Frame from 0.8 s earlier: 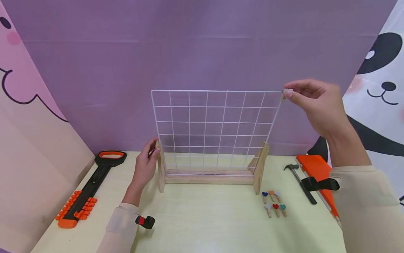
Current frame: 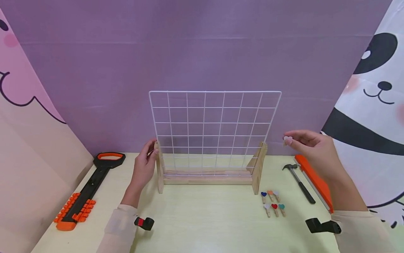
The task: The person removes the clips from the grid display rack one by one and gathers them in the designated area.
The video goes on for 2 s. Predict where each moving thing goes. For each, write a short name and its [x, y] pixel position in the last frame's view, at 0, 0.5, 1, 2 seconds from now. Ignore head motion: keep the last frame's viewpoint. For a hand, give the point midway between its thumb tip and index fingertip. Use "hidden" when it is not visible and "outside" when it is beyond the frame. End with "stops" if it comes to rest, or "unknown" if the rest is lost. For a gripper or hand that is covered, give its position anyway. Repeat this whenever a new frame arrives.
wooden clip with pale pink heart: [287, 141] [289, 163] [288, 191] [290, 208]
right hand: [290, 139] [292, 160] [290, 184] [291, 202]

